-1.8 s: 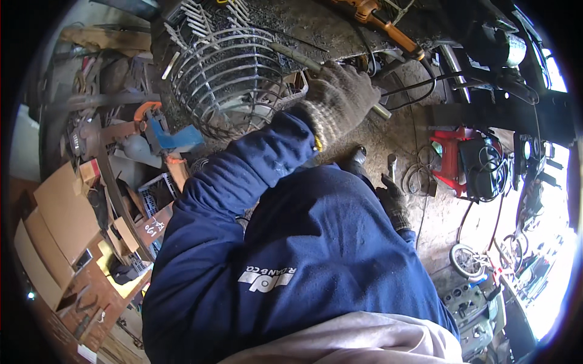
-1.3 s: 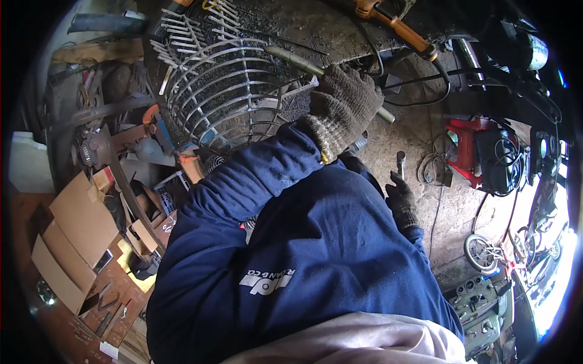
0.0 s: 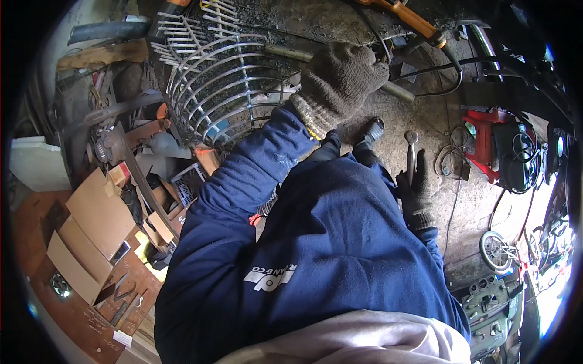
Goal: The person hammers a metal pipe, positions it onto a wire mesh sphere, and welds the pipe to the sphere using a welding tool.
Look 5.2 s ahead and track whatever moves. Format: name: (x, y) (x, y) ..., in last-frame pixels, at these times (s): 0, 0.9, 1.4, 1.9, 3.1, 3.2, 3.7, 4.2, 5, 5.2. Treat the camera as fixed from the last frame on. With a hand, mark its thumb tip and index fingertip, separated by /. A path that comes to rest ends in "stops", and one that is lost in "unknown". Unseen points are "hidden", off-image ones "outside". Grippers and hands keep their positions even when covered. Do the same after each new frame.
short metal pipe: (342, 70) (345, 59) (345, 58) (341, 55) (353, 114) (351, 110) (335, 86) (335, 87) (384, 136) (348, 151)
steel hammer: (411, 157) (453, 145) (464, 146) (452, 132) (423, 154) (421, 153) (420, 148) (431, 174) (439, 166) (428, 165)
left hand: (373, 77)/(382, 65) (370, 69)/(378, 48) (367, 70)/(373, 48) (363, 63)/(365, 41) (380, 140)/(386, 129) (380, 136)/(387, 126) (366, 97)/(373, 88) (363, 101)/(370, 92) (408, 158)/(404, 153) (382, 160)/(378, 142)
right hand: (404, 175)/(419, 153) (429, 144)/(418, 128) (436, 140)/(430, 121) (422, 126)/(418, 120) (399, 164)/(400, 158) (399, 163)/(399, 157) (393, 163)/(396, 157) (392, 165)/(389, 159) (400, 174)/(402, 170) (398, 169)/(399, 167)

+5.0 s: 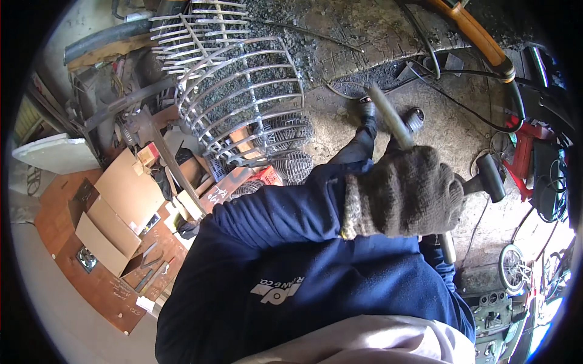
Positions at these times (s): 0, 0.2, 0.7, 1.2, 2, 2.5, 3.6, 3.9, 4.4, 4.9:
short metal pipe: (417, 168) (373, 184) (225, 43) (235, 51) (235, 51) hidden (365, 114) (367, 115) (363, 112) (355, 112)
steel hammer: (474, 185) (463, 179) (458, 163) (452, 155) (453, 157) (453, 159) (455, 169) (455, 209) (432, 198) (438, 199)
left hand: (438, 199)/(435, 194) (409, 200)/(408, 178) (288, 44)/(253, 33) (289, 41)/(266, 13) (300, 45)/(269, 23) outside (401, 145)/(411, 135) (395, 141)/(408, 127) (381, 132)/(397, 121) (378, 140)/(379, 134)
right hand: (433, 186)/(435, 181) (432, 179)/(434, 176) (435, 167)/(434, 165) (431, 161)/(429, 157) (431, 162)/(430, 159) (432, 163)/(431, 161) (434, 172)/(437, 169) (428, 197)/(432, 181) (407, 188)/(405, 179) (410, 187)/(409, 180)

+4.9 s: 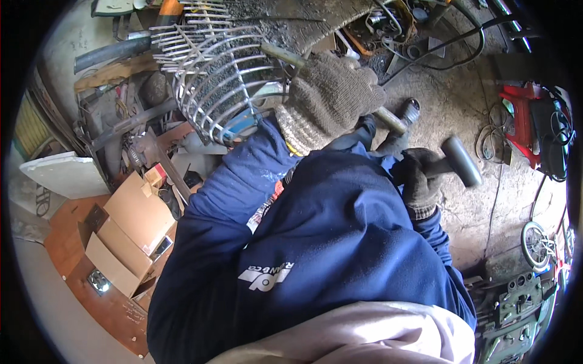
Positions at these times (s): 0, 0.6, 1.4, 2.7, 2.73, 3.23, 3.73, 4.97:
short metal pipe: (335, 85) (360, 109) (351, 66) (351, 64) (350, 62) (381, 150) (193, 53) (156, 109)
steel hammer: (442, 166) (460, 167) (492, 176) (459, 132) (466, 131) (462, 150) (454, 133) (445, 146)
rounded wire mesh cage: (226, 76) (226, 76) (226, 76) (226, 76) (226, 76) (226, 76) (226, 76) (227, 91)
left hand: (363, 108)/(363, 101) (392, 144)/(395, 138) (381, 78)/(390, 63) (386, 73)/(387, 60) (385, 73)/(385, 60) (426, 174)/(415, 152) (235, 38)/(230, 31) (188, 114)/(175, 91)
right hand: (409, 158)/(408, 152) (431, 160)/(429, 153) (432, 160)/(432, 150) (433, 142)/(429, 135) (437, 144)/(432, 137) (435, 156)/(432, 152) (434, 140)/(430, 141) (431, 152)/(435, 158)

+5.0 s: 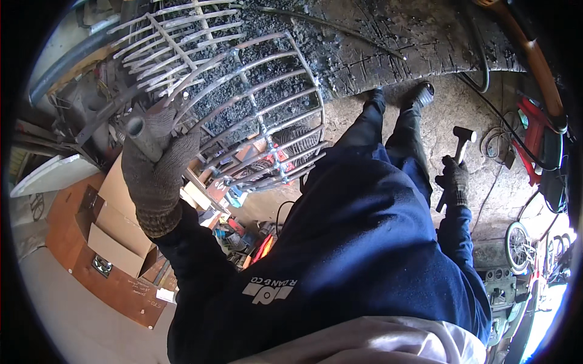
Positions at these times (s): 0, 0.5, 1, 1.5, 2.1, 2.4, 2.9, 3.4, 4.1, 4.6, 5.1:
short metal pipe: (146, 141) (149, 138) (158, 111) (162, 100) (173, 141) (170, 150) (169, 148) (169, 121) (177, 108) (150, 162) (219, 183)
steel hammer: (459, 155) (443, 166) (437, 168) (426, 172) (427, 182) (431, 171) (441, 165) (445, 167) (443, 172) (403, 181) (372, 184)
rounded wire mesh cage: (239, 105) (243, 100) (255, 96) (257, 95) (248, 100) (244, 96) (247, 97) (257, 92) (258, 82) (271, 84) (271, 84)
left hand: (190, 141)/(166, 109) (194, 129)/(172, 105) (202, 107)/(175, 88) (198, 99)/(176, 81) (185, 121)/(170, 111) (184, 124)/(170, 112) (180, 123)/(167, 111) (181, 108)/(162, 106) (191, 112)/(170, 99) (154, 160)/(149, 147) (237, 204)/(240, 207)
right hand: (445, 157)/(446, 162) (431, 171)/(433, 176) (424, 174)/(426, 178) (416, 193)/(419, 196) (419, 181)/(421, 184) (422, 176)/(424, 178) (432, 172)/(433, 177) (438, 175)/(438, 183) (435, 178)/(435, 184) (395, 194)/(395, 200) (359, 192)/(362, 197)

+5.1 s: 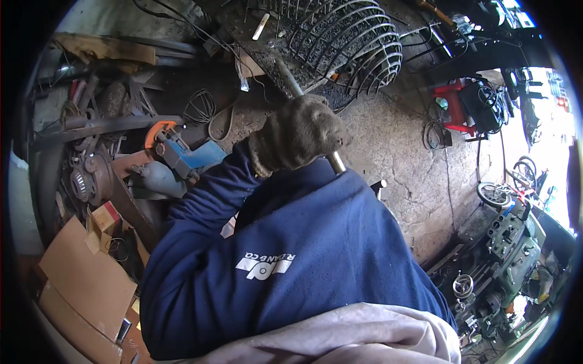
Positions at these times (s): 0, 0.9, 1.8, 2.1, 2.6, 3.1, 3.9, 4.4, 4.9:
short metal pipe: (310, 116) (295, 120) (264, 102) (297, 27) (276, 30) (308, 28) (263, 125) (286, 120) (294, 121)
steel hammer: (379, 188) (331, 198) (305, 200) (328, 198) (348, 187) (346, 182) (291, 201) (279, 206) (279, 214)
rounded wire mesh cage: (342, 44) (342, 44) (342, 44) (342, 40) (324, 39) (344, 37) (309, 49) stops
left hand: (333, 144)/(341, 141) (297, 154)/(317, 162) (279, 124)/(296, 122) (302, 34)/(306, 17) (284, 37)/(278, 30) (311, 33)/(311, 22) (247, 156)/(260, 164) (279, 151)/(289, 157) (292, 150)/(301, 154)
right hand: (372, 201)/(373, 209) (311, 200)/(314, 204) (286, 204)/(288, 210) (317, 198)/(316, 205) (339, 190)/(337, 198) (335, 185)/(331, 192) (274, 196)/(284, 199) (271, 199)/(273, 204) (266, 191)/(270, 186)

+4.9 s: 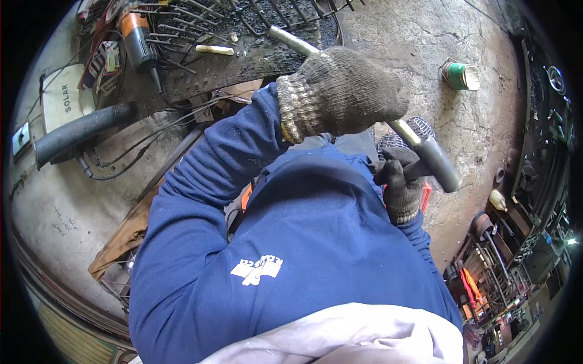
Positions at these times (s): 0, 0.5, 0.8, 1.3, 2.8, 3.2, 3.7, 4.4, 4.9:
short metal pipe: (351, 82) (348, 84) (350, 127) (343, 88) (347, 87) (344, 87) (365, 127) outside outside
steel hammer: (421, 168) (428, 180) (429, 183) (426, 177) (432, 193) (417, 180) (440, 186) (428, 160) (420, 141)
rounded wire mesh cage: (278, 11) (278, 11) (278, 11) (278, 11) (278, 11) (278, 11) (278, 11) outside outside
left hand: (381, 108)/(393, 103) (382, 108)/(389, 103) (369, 165)/(374, 159) (366, 120)/(374, 117) (374, 113)/(382, 111) (373, 115)/(376, 112) (383, 160)/(390, 158) outside outside
right hand: (393, 162)/(388, 153) (398, 170)/(395, 160) (404, 176)/(400, 168) (400, 171)/(396, 162) (400, 178)/(399, 165) (396, 175)/(395, 162) (411, 177)/(411, 167) (404, 162)/(405, 163) (400, 147)/(402, 144)

